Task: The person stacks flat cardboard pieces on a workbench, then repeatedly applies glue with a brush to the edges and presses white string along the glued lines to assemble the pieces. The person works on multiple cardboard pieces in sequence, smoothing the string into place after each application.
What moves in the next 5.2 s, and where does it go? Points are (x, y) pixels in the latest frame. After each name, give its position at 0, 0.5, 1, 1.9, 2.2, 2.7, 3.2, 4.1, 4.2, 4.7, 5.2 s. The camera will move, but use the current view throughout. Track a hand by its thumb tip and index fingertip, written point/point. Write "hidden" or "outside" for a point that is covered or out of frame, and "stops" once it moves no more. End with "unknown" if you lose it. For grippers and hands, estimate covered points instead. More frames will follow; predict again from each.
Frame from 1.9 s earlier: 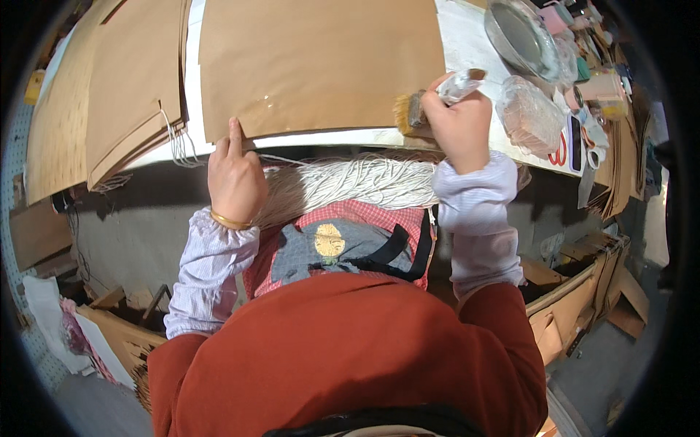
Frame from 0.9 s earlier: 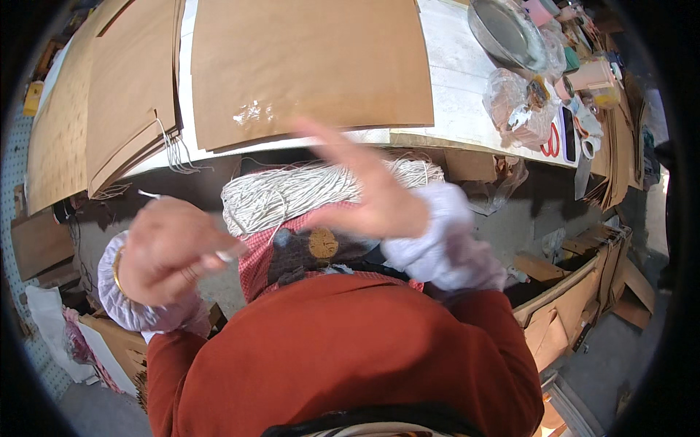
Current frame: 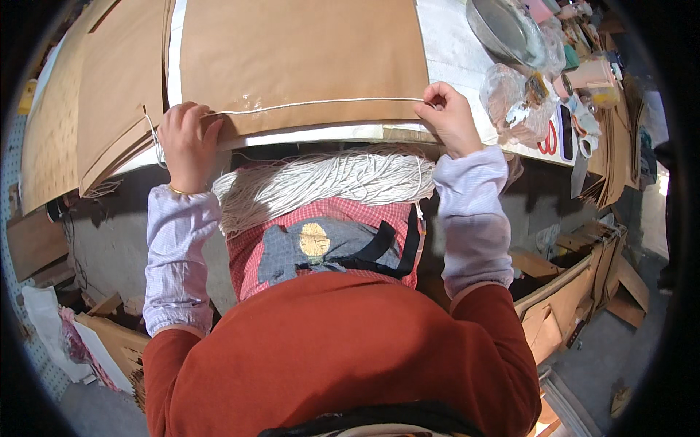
glue brush with wrapped handle: (527, 99) (527, 99) (527, 99) (527, 99) (527, 99) (527, 99) (530, 102) (549, 51) (540, 52) (402, 78) (254, 102)
flat brown paper bag: (301, 39) (287, 35) (283, 32) (282, 1) outside (110, 70) (117, 69) stops
flat brown paper bag: hidden hidden hidden hidden hidden outside (296, 31) (300, 37) stops
left hand: (211, 120)/(208, 111) (226, 141)/(231, 118) (236, 113)/(225, 102) (219, 119)/(193, 99) (172, 136)/(180, 141) (73, 172)/(75, 178) (261, 146)/(255, 134) (247, 222)/(239, 209) (264, 211)/(262, 199) (257, 214)/(260, 205) (232, 166)/(229, 157)
right hand: (413, 107)/(424, 103) (401, 105)/(401, 95) (374, 84)/(386, 60) (423, 93)/(428, 71) (393, 97)/(394, 75) (177, 120)/(177, 110) (525, 136)/(529, 101) (549, 38)/(547, 51) (540, 40)/(539, 54) (427, 80)/(423, 75) (259, 113)/(260, 99)

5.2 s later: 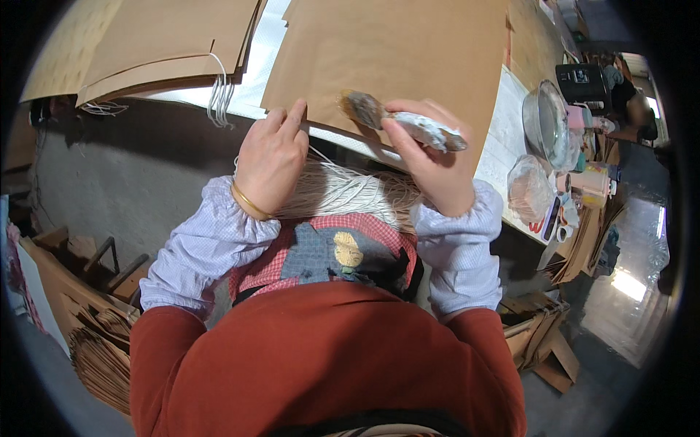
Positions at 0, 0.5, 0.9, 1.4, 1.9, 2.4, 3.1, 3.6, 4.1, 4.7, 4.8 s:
glue brush with wrapped handle: (400, 119) (470, 149) (501, 157) (539, 193) stops
flat brown paper bag: (392, 55) (392, 55) (392, 55) (392, 55) (392, 55) (392, 55) (394, 49) (404, 45) (412, 32) outside outside
length of white string: (334, 165) (331, 161) (318, 156) (332, 256) (392, 121) (399, 126) hidden hidden hidden hidden hidden
left hand: (293, 150)/(292, 140) (288, 147)/(292, 132) (278, 142)/(284, 134) (306, 254)/(295, 249) (294, 86)/(295, 81) (292, 98)/(307, 88) (300, 81)/(295, 69) (297, 102)/(284, 58) (269, 89)/(253, 52) (89, 73)/(81, 62) (82, 73)/(75, 65)
right hand: (385, 125)/(388, 112) (464, 144)/(464, 146) (502, 161)/(508, 152) (393, 234)/(389, 216) (456, 156)/(457, 155) (451, 161)/(464, 166) (452, 136)/(464, 129) (445, 149)/(477, 142) (478, 162)/(485, 144) (286, 46)/(286, 31) (252, 43)/(258, 21)

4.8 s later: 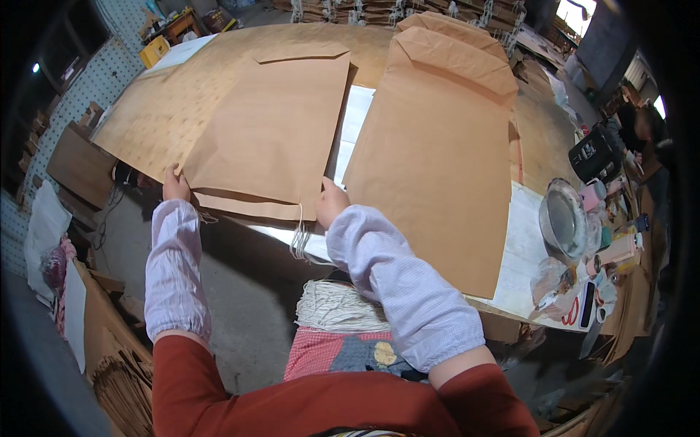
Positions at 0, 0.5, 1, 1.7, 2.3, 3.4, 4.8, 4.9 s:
glue brush with wrapped handle: (561, 285) (554, 290) (568, 302) (411, 248) (495, 272) (562, 287) stops
flat brown paper bag: (271, 129) (272, 155) stops
flat brown paper bag: (434, 160) (422, 201) stops
length of white string: hidden hidden hidden (376, 293) (370, 287) (367, 297) (426, 262) (424, 262)
left hand: (182, 173)/(175, 163) (365, 283)/(390, 269) (368, 261)/(382, 241) (346, 282)/(349, 270) (341, 277)/(347, 262) (350, 300)/(348, 300) (346, 253)/(365, 243) (348, 256)/(364, 244)
right hand: (319, 195)/(322, 177) (546, 302)/(551, 283) (561, 297)/(566, 294) (410, 242)/(412, 249) (479, 256)/(480, 257) (559, 298)/(563, 280) (477, 280)/(484, 271) (474, 281)/(480, 272)

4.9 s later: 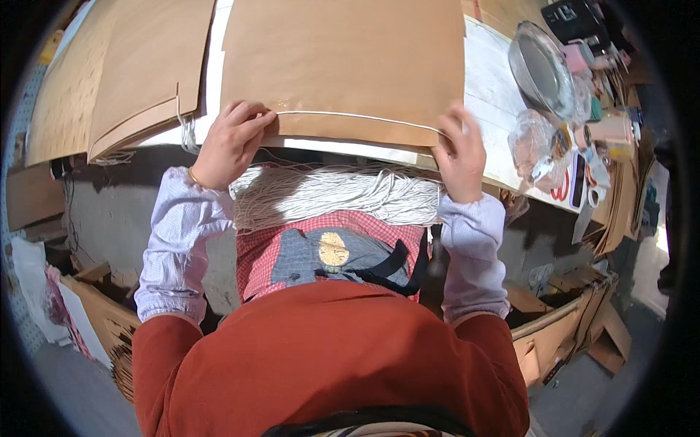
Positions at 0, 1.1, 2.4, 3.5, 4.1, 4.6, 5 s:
glue brush with wrapped handle: (552, 154) (552, 154) (552, 154) (553, 151) (588, 135) (579, 110) (583, 116)
flat brown paper bag: (345, 42) (348, 34) (342, 0) (163, 36) stops
flat brown paper bag: hidden hidden hidden (348, 36) (354, 19) (346, 43) (346, 43)
left hand: (256, 133)/(270, 112) (256, 111)/(241, 85) (241, 115)/(223, 109) (253, 138)/(248, 123) (276, 132)/(279, 104) (280, 205)/(281, 199) (265, 206)/(265, 203)
right hand: (435, 135)/(440, 123) (438, 126)/(464, 115) (473, 133)/(471, 117) (531, 161)/(533, 144) (585, 132)/(586, 130) (584, 99)/(578, 112) (594, 109)/(588, 116)

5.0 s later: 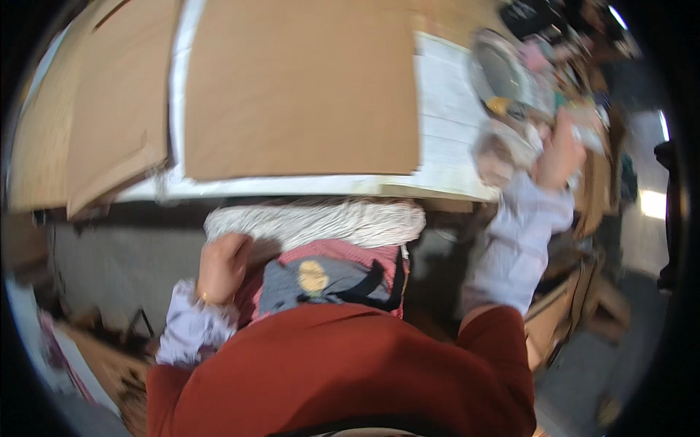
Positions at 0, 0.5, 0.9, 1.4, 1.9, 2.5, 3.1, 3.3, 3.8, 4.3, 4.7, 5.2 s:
glue brush with wrapped handle: (544, 118) (262, 154) (256, 147) (397, 133) (508, 158) stops
length of white string: hidden (272, 197) (275, 198) (285, 196) (242, 250) (310, 141) (310, 145) (309, 144) (309, 144) (314, 146) hidden hidden
left hand: (246, 246)/(246, 242) (225, 206)/(222, 199) (229, 202)/(227, 188) (220, 201)/(221, 192) (217, 255)/(220, 257) (209, 143)/(209, 140) (207, 154)/(212, 145) (208, 153)/(212, 144) (209, 153)/(212, 147) (214, 163)/(226, 145) (228, 149)/(221, 142) (262, 170)/(239, 122)
right hand: (554, 109)/(549, 116) (261, 161)/(260, 145) (254, 151)/(260, 144) (391, 127)/(404, 134) (476, 182)/(477, 157) (400, 150)/(404, 147) (402, 156)/(412, 145) (390, 165)/(414, 146) (396, 155)/(417, 146) (396, 155)/(411, 146) (385, 140)/(389, 141) (332, 161)/(362, 123)

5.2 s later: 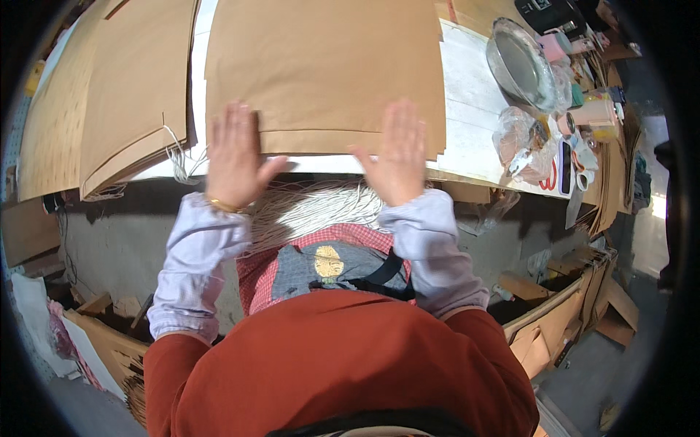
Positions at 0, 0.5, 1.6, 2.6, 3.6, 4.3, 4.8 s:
glue brush with wrapped handle: (529, 147) (529, 147) (529, 147) (544, 158) (419, 110) (443, 127) (401, 125)
flat brown paper bag: (326, 52) (329, 40) (134, 81) stops
left hand: (281, 153)/(257, 103) (216, 126)/(198, 97) (138, 150)/(124, 138) (282, 225)/(284, 214) (255, 176)/(254, 167) (253, 177)/(251, 169) (252, 171)/(249, 168)
right hand: (353, 144)/(384, 106) (415, 131)/(439, 128) (324, 139)/(321, 122) (530, 154)/(539, 147) (404, 101)/(418, 111) (430, 118)/(434, 121) (387, 109)/(390, 108)

